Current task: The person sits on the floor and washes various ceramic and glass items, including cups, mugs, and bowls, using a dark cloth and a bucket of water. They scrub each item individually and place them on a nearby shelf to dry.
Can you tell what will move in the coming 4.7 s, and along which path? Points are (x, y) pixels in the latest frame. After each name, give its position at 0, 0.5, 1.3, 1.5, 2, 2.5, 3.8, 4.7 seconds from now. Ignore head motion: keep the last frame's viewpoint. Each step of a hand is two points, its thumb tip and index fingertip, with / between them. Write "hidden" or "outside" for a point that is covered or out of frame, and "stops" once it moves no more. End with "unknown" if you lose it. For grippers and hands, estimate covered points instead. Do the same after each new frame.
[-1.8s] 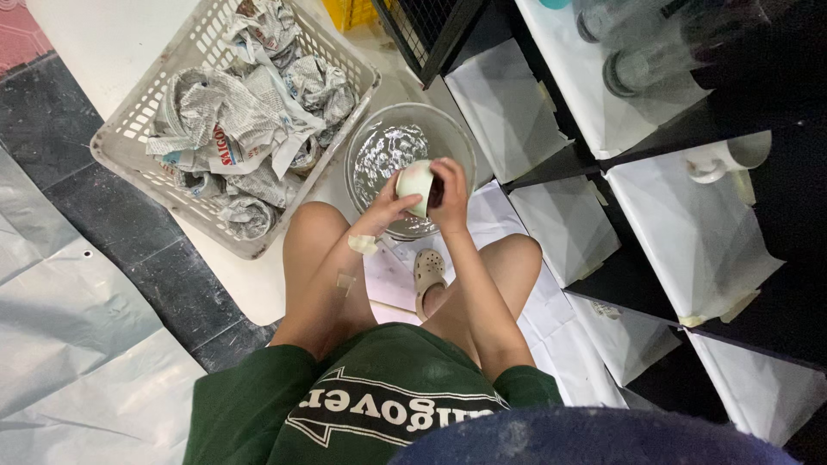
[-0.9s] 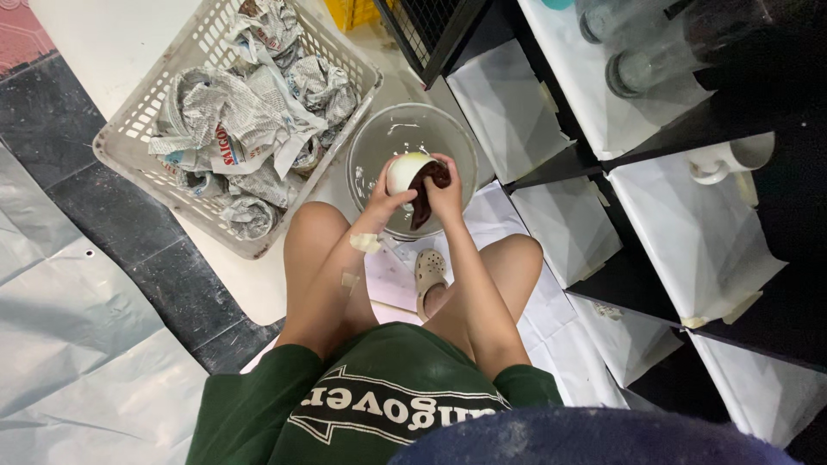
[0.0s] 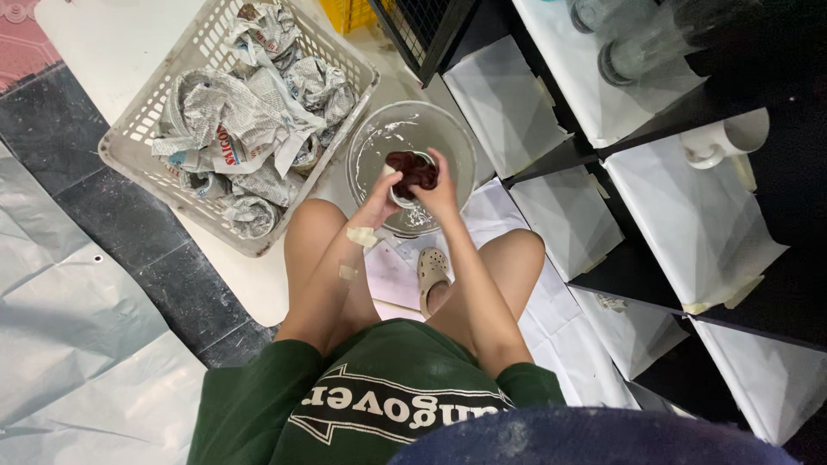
pale green ceramic bowl: (406, 185) (396, 182) (416, 179) (418, 178) (418, 177) (420, 198) (448, 170) (590, 224)
dark maroon cloth: (412, 171) (410, 172) (407, 212) (403, 210) (394, 208) (379, 182) (389, 198) (385, 196)
left hand: (397, 175)/(403, 163) (407, 180)/(402, 171) (399, 171)/(411, 170) (394, 166)/(415, 180) (395, 177)/(397, 176) (366, 162)/(360, 166) (382, 174)/(370, 176) (380, 171)/(367, 173)
right hand: (410, 186)/(429, 151) (422, 190)/(428, 159) (420, 190)/(430, 174) (427, 192)/(431, 176) (426, 194)/(414, 192) (433, 206)/(425, 204) (459, 186)/(475, 157) (633, 247)/(614, 217)

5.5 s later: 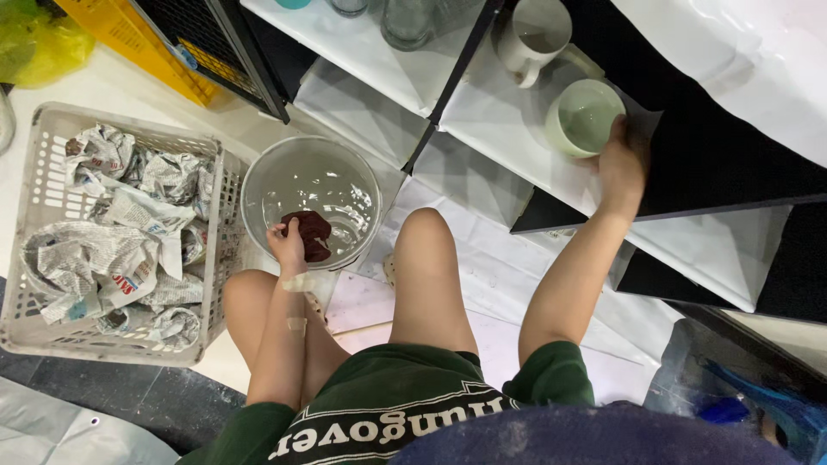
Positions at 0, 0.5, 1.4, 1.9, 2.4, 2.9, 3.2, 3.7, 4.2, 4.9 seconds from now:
dark maroon cloth: (309, 234) (318, 211) (302, 234) (304, 246) (305, 241) (303, 243) (296, 238) (333, 242) (340, 235) (322, 192)
white mug with yellow decal: (535, 37) (535, 37) (364, 191) (308, 209) (327, 211) (328, 224) (324, 212) (319, 209) (313, 214) (312, 216)
left hand: (293, 215)/(281, 221) (305, 197)/(293, 201) (286, 211)/(290, 210) (284, 226)/(291, 227) (291, 227)/(291, 227) (287, 229)/(286, 228) (283, 228)/(288, 225) (294, 212)/(321, 214) (303, 219)/(315, 212) (305, 215)/(311, 212)
right hand: (618, 120)/(613, 128) (520, 69)/(549, 47) (410, 186)/(403, 181) (320, 211)/(320, 196) (340, 224)/(340, 208) (329, 223)/(348, 222) (332, 212)/(340, 215) (338, 214)/(342, 215) (350, 204)/(349, 203) (332, 206)/(329, 182)

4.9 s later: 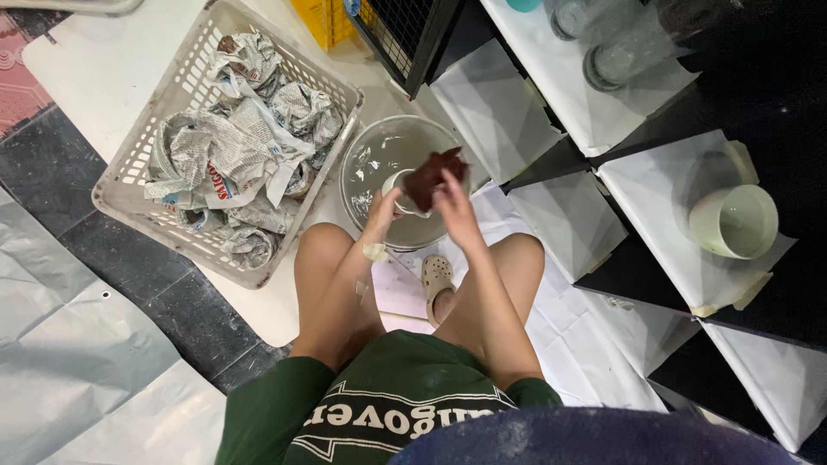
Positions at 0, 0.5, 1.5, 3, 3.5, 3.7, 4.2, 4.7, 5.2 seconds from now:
dark maroon cloth: (434, 177) (419, 186) (416, 183) (429, 178) (418, 181) stops
left hand: (396, 188)/(395, 186) (404, 194)/(398, 188) (399, 191)/(393, 184) (418, 198)/(407, 200) (410, 195)/(403, 198) stops
right hand: (439, 194)/(443, 171) (417, 199)/(431, 162) (412, 192)/(432, 171) (426, 183)/(442, 166) (419, 182)/(427, 162) (417, 183)/(432, 154) (415, 187)/(425, 172) (417, 189)/(433, 159) (428, 197)/(430, 178)

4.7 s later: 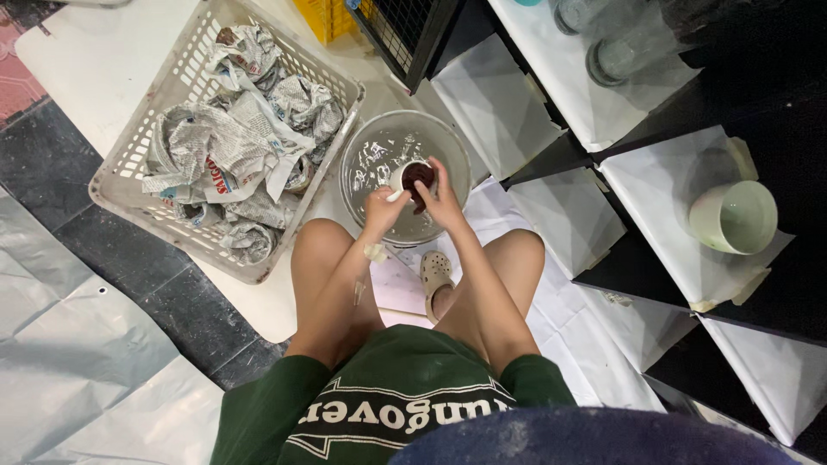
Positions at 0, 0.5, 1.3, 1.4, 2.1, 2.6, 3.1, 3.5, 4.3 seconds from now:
dark maroon cloth: (417, 181) (418, 186) (418, 185) (418, 184) (446, 172) (436, 190) (449, 180) (436, 179) (433, 200)
left hand: (406, 194)/(399, 199) (408, 200)/(399, 201) (406, 199)/(395, 199) (404, 196)/(393, 199) (398, 188)/(393, 199) (414, 214)/(404, 208) (410, 207)/(399, 188) (393, 206)/(390, 179) (393, 196)/(379, 164)
right hand: (414, 188)/(430, 159) (425, 197)/(427, 178) (418, 176)/(421, 198) (426, 176)/(422, 194) (482, 169)/(471, 172) (421, 199)/(431, 170) (436, 192)/(442, 172) (422, 208)/(425, 175) (425, 205)/(439, 182)

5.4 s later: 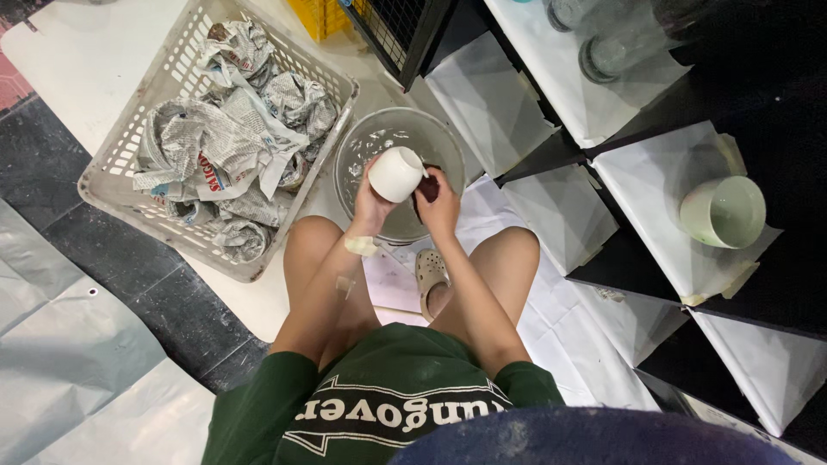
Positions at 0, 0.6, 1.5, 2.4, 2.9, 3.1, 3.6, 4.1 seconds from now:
dark maroon cloth: (428, 187) (426, 177) (432, 186) (435, 187) (436, 187) (438, 190) (449, 176) (433, 183)
white mug with yellow decal: (395, 174) (393, 170) (401, 186) (403, 186) (402, 184) (405, 188) (403, 181) (404, 189)
left hand: (378, 170)/(383, 153) (411, 182)/(377, 155) (399, 177)/(393, 163) (408, 183)/(394, 164) (405, 180)/(393, 164) (411, 187)/(399, 166) (397, 171)/(392, 163) (400, 177)/(398, 165)
right hand: (416, 188)/(428, 171) (416, 197)/(438, 158) (434, 182)/(428, 162) (427, 184)/(429, 166) (426, 191)/(432, 171) (427, 190)/(433, 173) (468, 173)/(462, 158) (434, 165)/(426, 166)

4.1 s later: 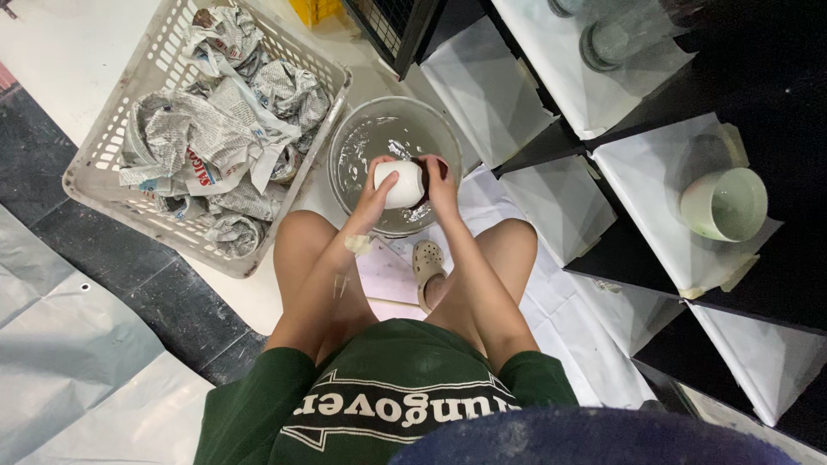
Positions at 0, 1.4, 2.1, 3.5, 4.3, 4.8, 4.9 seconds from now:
dark maroon cloth: (428, 177) (459, 185) (430, 170) (410, 213) (404, 222) hidden hidden
white mug with yellow decal: (398, 183) (424, 181) (409, 170) (384, 169) (627, 183) (689, 145) (679, 143)
left hand: (394, 172)/(391, 160) (410, 182)/(406, 197) (413, 199)/(405, 198) (392, 194)/(382, 190) (613, 178)/(601, 188) (670, 183)/(666, 174) (657, 179)/(654, 170)
right hand: (429, 159)/(421, 160) (448, 176)/(458, 172) (433, 168)/(438, 163) (412, 208)/(415, 194) (411, 209)/(398, 193) (407, 212)/(393, 196) (403, 213)/(390, 197)

